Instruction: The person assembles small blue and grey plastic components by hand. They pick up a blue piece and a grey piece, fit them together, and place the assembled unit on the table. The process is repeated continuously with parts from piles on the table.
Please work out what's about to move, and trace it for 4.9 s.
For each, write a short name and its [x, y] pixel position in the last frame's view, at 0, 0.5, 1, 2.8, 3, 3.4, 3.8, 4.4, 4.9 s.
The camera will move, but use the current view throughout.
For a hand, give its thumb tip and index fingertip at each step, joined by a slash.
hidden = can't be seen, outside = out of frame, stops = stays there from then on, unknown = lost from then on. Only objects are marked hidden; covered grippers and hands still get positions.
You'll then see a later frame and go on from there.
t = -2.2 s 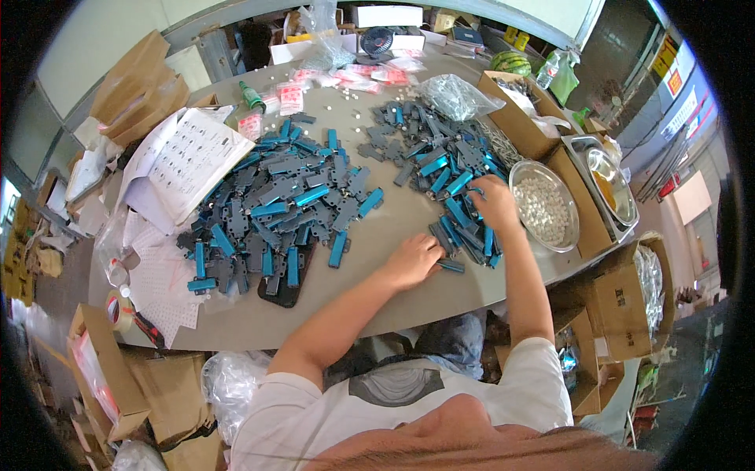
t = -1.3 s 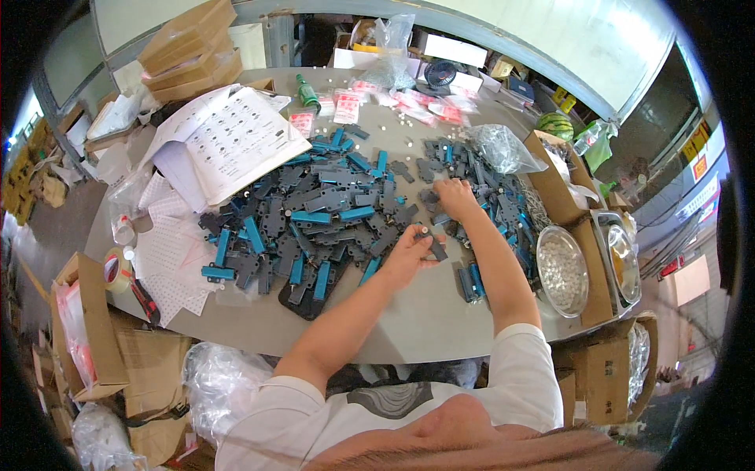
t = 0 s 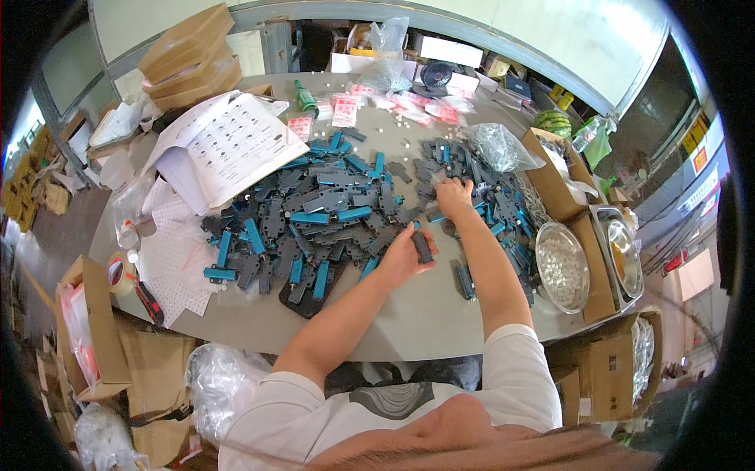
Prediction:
blue plastic lever piece: [421, 245] [419, 247] [423, 239] [461, 218] [449, 217] [445, 213] [441, 213] [395, 188] hidden
grey plastic base piece: hidden [426, 239] [435, 248] [438, 198] [438, 215] [438, 213] [436, 214] [392, 193] hidden
left hand: [409, 221]/[426, 238] [407, 222]/[430, 229] [419, 230]/[427, 230] [428, 202]/[433, 188] [438, 225]/[439, 209] [447, 216]/[447, 206] [440, 204]/[439, 204] [401, 186]/[390, 181] [360, 170]/[321, 172]
right hand: [444, 197]/[440, 193] [433, 248]/[432, 252] [436, 248]/[441, 254] [464, 221]/[466, 217] [454, 222]/[457, 220] [447, 225]/[449, 224] [445, 227]/[440, 233] [423, 188]/[423, 201] [397, 181]/[401, 165]

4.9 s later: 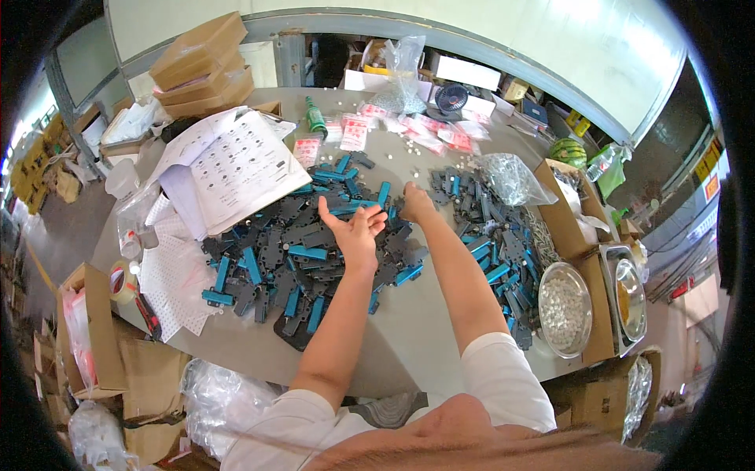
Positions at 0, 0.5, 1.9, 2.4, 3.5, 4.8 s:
blue and grey plastic component: hidden [474, 238] [454, 252] [447, 251] [449, 252] hidden
left hand: [364, 205]/[324, 201] [421, 227]/[406, 213] [449, 258]/[452, 241] [445, 250]/[450, 239] [439, 239]/[449, 235] [439, 253]/[434, 244]
right hand: [404, 209]/[410, 193] [476, 243]/[472, 232] [465, 252]/[465, 235] [453, 260]/[455, 238] [460, 260]/[456, 268] [463, 231]/[456, 222]

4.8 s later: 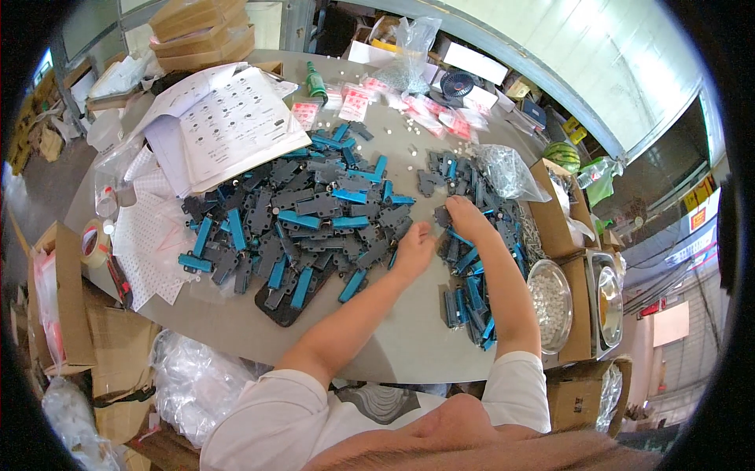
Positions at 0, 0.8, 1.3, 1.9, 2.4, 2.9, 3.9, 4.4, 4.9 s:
grey plastic base piece: [444, 217] [458, 251] [457, 250] [456, 232] hidden hidden hidden hidden hidden
blue and grey plastic component: hidden hidden hidden hidden [421, 177] [482, 211] [439, 231] stops
left hand: [431, 236]/[426, 226] [445, 243]/[451, 241] [449, 246]/[451, 243] [439, 230]/[440, 228] [430, 226]/[440, 232] [444, 238]/[445, 238] [444, 237]/[444, 226] [441, 238]/[439, 223] [431, 221]/[439, 224]
right hand: [456, 216]/[450, 206] [471, 245]/[475, 248] [465, 240]/[475, 239] [473, 219]/[474, 240] [416, 184]/[428, 168] [470, 216]/[480, 208] [482, 226]/[475, 225] [449, 236]/[451, 233] [442, 241]/[440, 257]

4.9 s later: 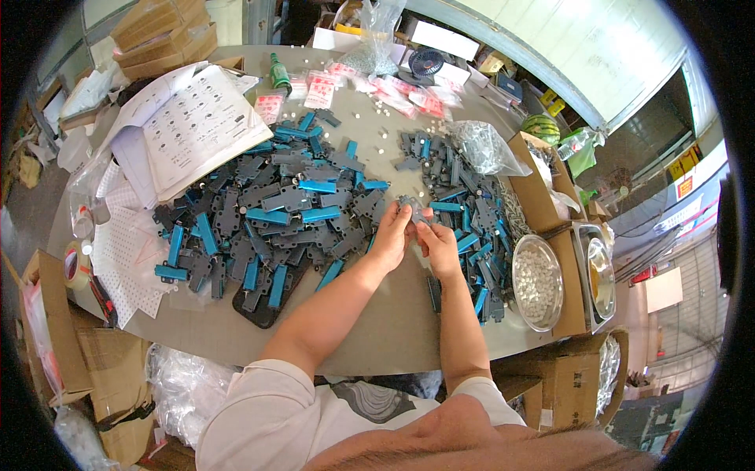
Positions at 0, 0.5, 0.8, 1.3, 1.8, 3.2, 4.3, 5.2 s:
blue and grey plastic component: [412, 211] [338, 172] [316, 157] stops
blue and grey plastic component: hidden hidden hidden [404, 166] [410, 210] [412, 217] [349, 199] [349, 199]
blue and grey plastic component: hidden hidden hidden hidden hidden hidden [416, 141] [425, 232]
left hand: [406, 204]/[415, 206] [380, 200]/[408, 201] [402, 204]/[422, 211] [410, 207]/[424, 215] [414, 214]/[418, 206] [400, 202]/[410, 205] [397, 205]/[419, 214] [418, 218]/[425, 213]
right hand: [419, 224]/[418, 240] [395, 170]/[391, 182] [458, 173]/[466, 164] [410, 175]/[405, 161] [436, 235]/[433, 212] [417, 229]/[422, 234] [408, 150]/[424, 149] [444, 251]/[446, 225]

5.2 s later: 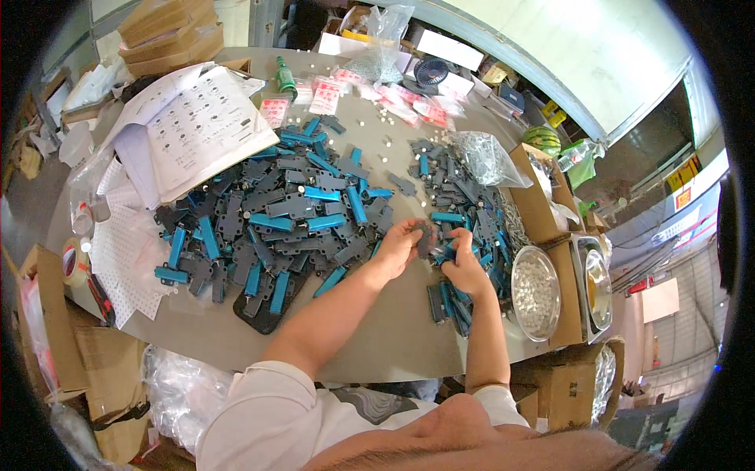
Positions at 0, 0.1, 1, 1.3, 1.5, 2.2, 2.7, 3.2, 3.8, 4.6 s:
blue and grey plastic component: [429, 243] [435, 245] [428, 238] [424, 232] [425, 232] [361, 206] stops
blue plastic lever piece: hidden hidden hidden hidden hidden [442, 218] [410, 186] [429, 230] [468, 235] [432, 237]
grey plastic base piece: [401, 184] [401, 184] [401, 184] [401, 184] [401, 184] [401, 184] [400, 182] [420, 233] [430, 243] [427, 239]
left hand: [422, 228]/[429, 224] [423, 230]/[429, 224] [424, 227]/[427, 227] [417, 220]/[418, 220] [417, 219]/[422, 221] [401, 214]/[424, 218] [406, 216]/[422, 222] [414, 218]/[427, 223] [423, 229]/[436, 229] [427, 235]/[433, 222]
right hand: [447, 262]/[449, 237] [444, 260]/[451, 237] [425, 248]/[436, 241] [425, 249]/[430, 253] [426, 249]/[431, 256] [456, 220]/[447, 208] [408, 197]/[411, 182] [437, 232]/[430, 218] [456, 233]/[461, 226] [437, 240]/[440, 240]

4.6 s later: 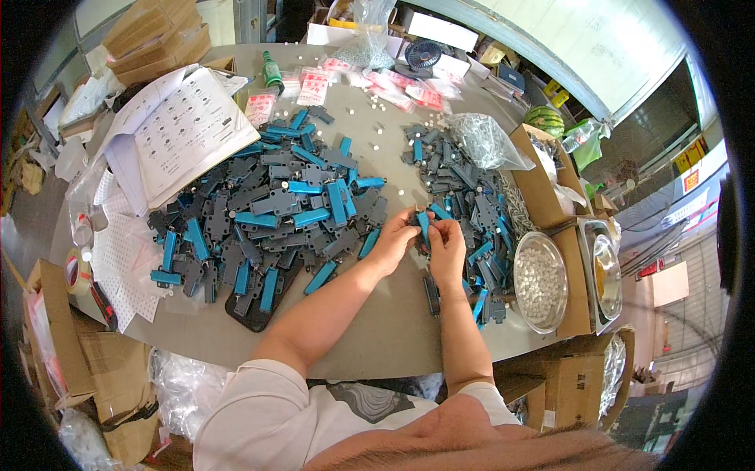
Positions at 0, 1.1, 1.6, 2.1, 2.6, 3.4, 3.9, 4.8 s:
blue plastic lever piece: [423, 226] [405, 197] [328, 235] stops
grey plastic base piece: [419, 228] [401, 201] [324, 239] stops
blue and grey plastic component: hidden hidden [435, 209] [405, 159] [439, 168] [422, 221] [416, 224] [359, 192]
left hand: [421, 223]/[426, 209] [381, 201]/[409, 199] [389, 201]/[417, 203] [398, 204]/[423, 210] [423, 221]/[415, 200] [423, 226]/[425, 213] [409, 209]/[414, 212] [410, 221]/[407, 202]
right hand: [432, 228]/[436, 227] [410, 219]/[412, 218] [443, 218]/[445, 202] [418, 165]/[414, 154] [431, 178]/[437, 161] [429, 224]/[436, 224] [427, 230]/[434, 232] [409, 175]/[408, 174]

